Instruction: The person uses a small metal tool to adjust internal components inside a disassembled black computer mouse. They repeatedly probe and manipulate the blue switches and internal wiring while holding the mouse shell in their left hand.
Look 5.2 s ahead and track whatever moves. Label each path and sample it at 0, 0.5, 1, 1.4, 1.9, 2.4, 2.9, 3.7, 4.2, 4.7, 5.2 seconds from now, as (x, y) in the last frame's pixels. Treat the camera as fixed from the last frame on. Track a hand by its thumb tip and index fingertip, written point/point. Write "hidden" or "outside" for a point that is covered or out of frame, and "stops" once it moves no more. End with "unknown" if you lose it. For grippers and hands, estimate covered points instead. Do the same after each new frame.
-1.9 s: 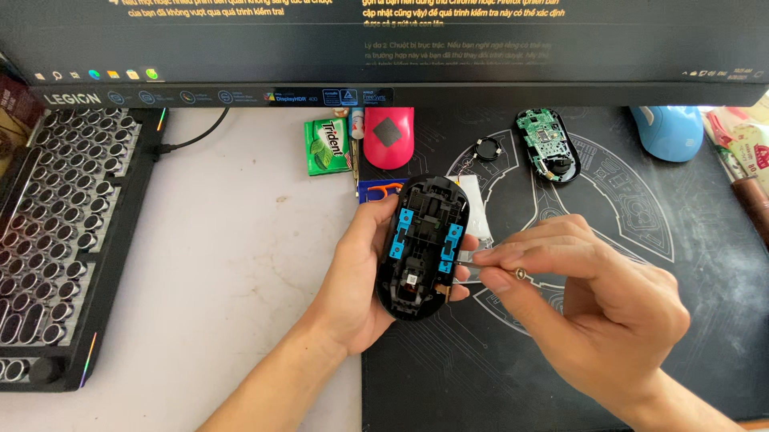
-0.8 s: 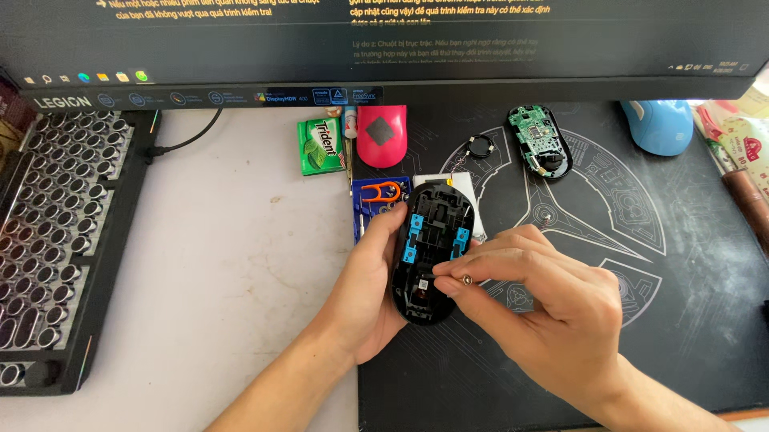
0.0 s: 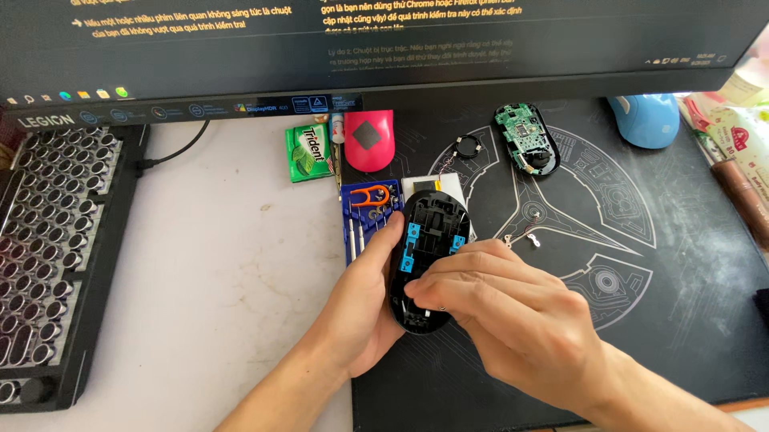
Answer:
black mouse shell with blue switches: (429, 260) (428, 266) (406, 235) (411, 242) (411, 241) (410, 242) (412, 240) (381, 229) (414, 218) (464, 229) (321, 186)
small metal screwdriver: (423, 302) (449, 280) (424, 272) (425, 276) (427, 280) (434, 277) (447, 265) (468, 245) (524, 214) (579, 193) (519, 210)
left hand: (398, 217)/(449, 223) (409, 218)/(459, 225) (370, 206)/(420, 220) (393, 220)/(418, 189) (391, 212)/(419, 199) (388, 210)/(417, 199) (385, 208)/(422, 197) (346, 192)/(412, 191) (377, 184)/(424, 175) (479, 257)/(479, 191) (261, 155)/(339, 139)
right hand: (441, 297)/(425, 296) (443, 280)/(427, 272) (438, 284)/(430, 279) (427, 282)/(443, 300) (415, 289)/(437, 292) (425, 279)/(432, 280) (425, 270)/(435, 275) (456, 249)/(458, 252) (489, 207)/(497, 218) (539, 168)/(540, 193) (508, 206)/(491, 202)

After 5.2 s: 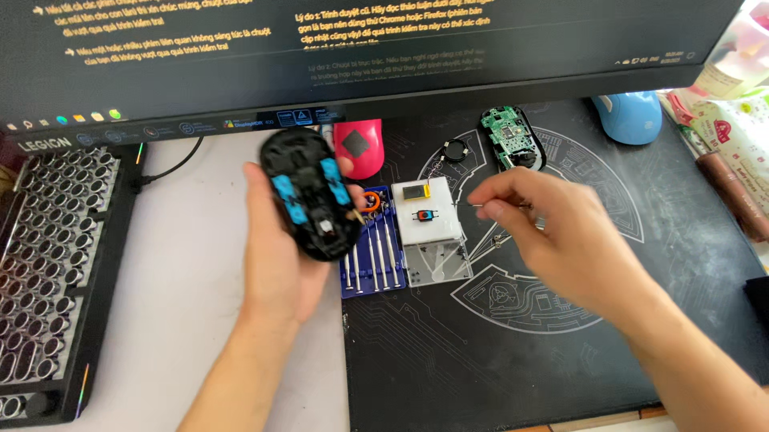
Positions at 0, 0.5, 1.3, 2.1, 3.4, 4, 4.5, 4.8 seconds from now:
black mouse shell with blue switches: (310, 194) (283, 193) (349, 219) (388, 243) (410, 290) (367, 270) (366, 271) (349, 271)
small metal screwdriver: (505, 210) (468, 254) (469, 236) hidden hidden hidden hidden hidden
left hand: (250, 166)/(326, 148) (225, 169)/(298, 147) (296, 181)/(366, 173) (342, 190)/(417, 195) (437, 317)/(448, 243) (410, 298)/(358, 208) (400, 308)/(365, 221) (392, 296)/(364, 228)
right hand: (493, 206)/(477, 203) (442, 258)/(445, 253) (450, 245)/(451, 238) (519, 263)/(516, 262) (524, 273)/(523, 264) (419, 265)/(422, 275) (415, 270)/(430, 283) (442, 251)/(447, 276)

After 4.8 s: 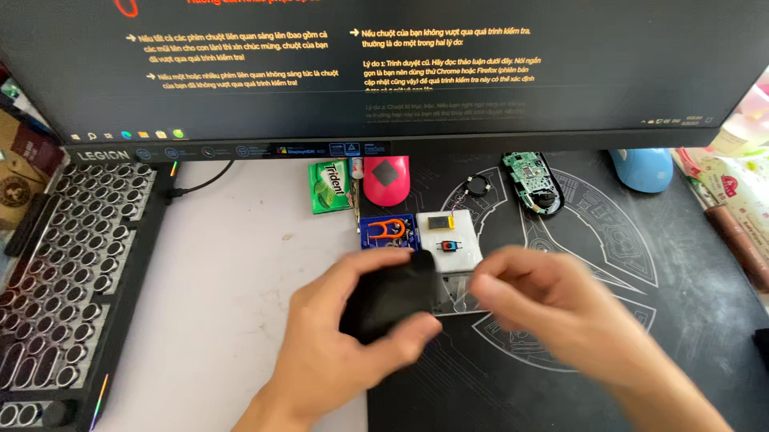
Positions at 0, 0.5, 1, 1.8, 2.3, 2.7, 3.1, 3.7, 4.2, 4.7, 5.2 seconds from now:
black mouse shell with blue switches: (389, 298) (371, 286) (376, 291) (406, 312) (423, 335) (424, 341) stops
small metal screwdriver: hidden hidden hidden (453, 338) (463, 334) (461, 326) (459, 324) (475, 338) (472, 347) (459, 361) (469, 341)
left hand: (430, 325)/(406, 257) (329, 237)/(407, 238) (329, 241)/(416, 252) (364, 257)/(445, 278) (393, 271)/(454, 286) (394, 277)/(459, 305) (396, 278)/(466, 319) (397, 277)/(465, 305) (404, 275)/(451, 291) (395, 272)/(451, 290) (386, 276)/(458, 304)
right hand: (475, 283)/(476, 308) (542, 314)/(561, 322) (554, 307)/(563, 318) (465, 345)/(444, 342) (459, 333)/(443, 332) (463, 326)/(447, 332) (465, 320)/(451, 327) (477, 336)/(461, 336) (467, 344)/(460, 345) (441, 365)/(447, 353) (470, 345)/(470, 347)

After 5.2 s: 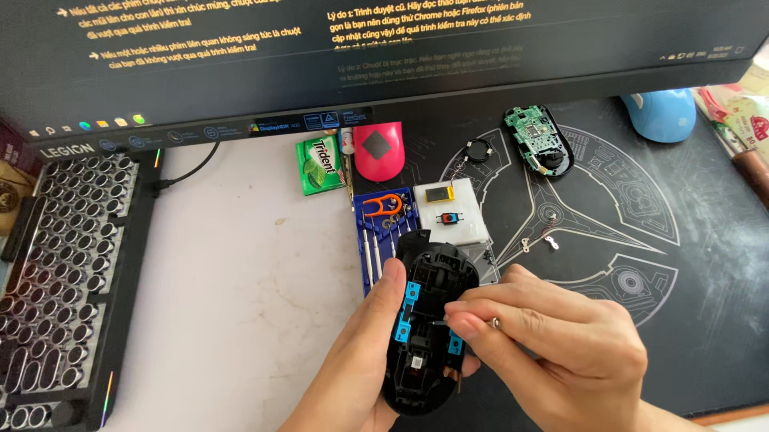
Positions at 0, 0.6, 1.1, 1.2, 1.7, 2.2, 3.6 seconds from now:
black mouse shell with blue switches: (430, 326) (437, 336) (473, 357) (481, 362) (483, 364) (473, 354) (476, 358)
black plastic mouse button piece: (412, 244) (427, 265) (477, 297) (503, 261) (519, 174) (488, 180) (488, 180)
small black ring with wire: (477, 151) (477, 151) (477, 151) (477, 151) (477, 151) (477, 147) (424, 147)
left hand: (380, 257)/(461, 280) (417, 285)/(456, 291) unknown
right hand: (470, 328)/(471, 329) (618, 210)/(582, 216) (515, 245)/(501, 231) (534, 225)/(519, 215) (520, 145)/(511, 151) (492, 137)/(485, 131) (509, 209)/(500, 199)

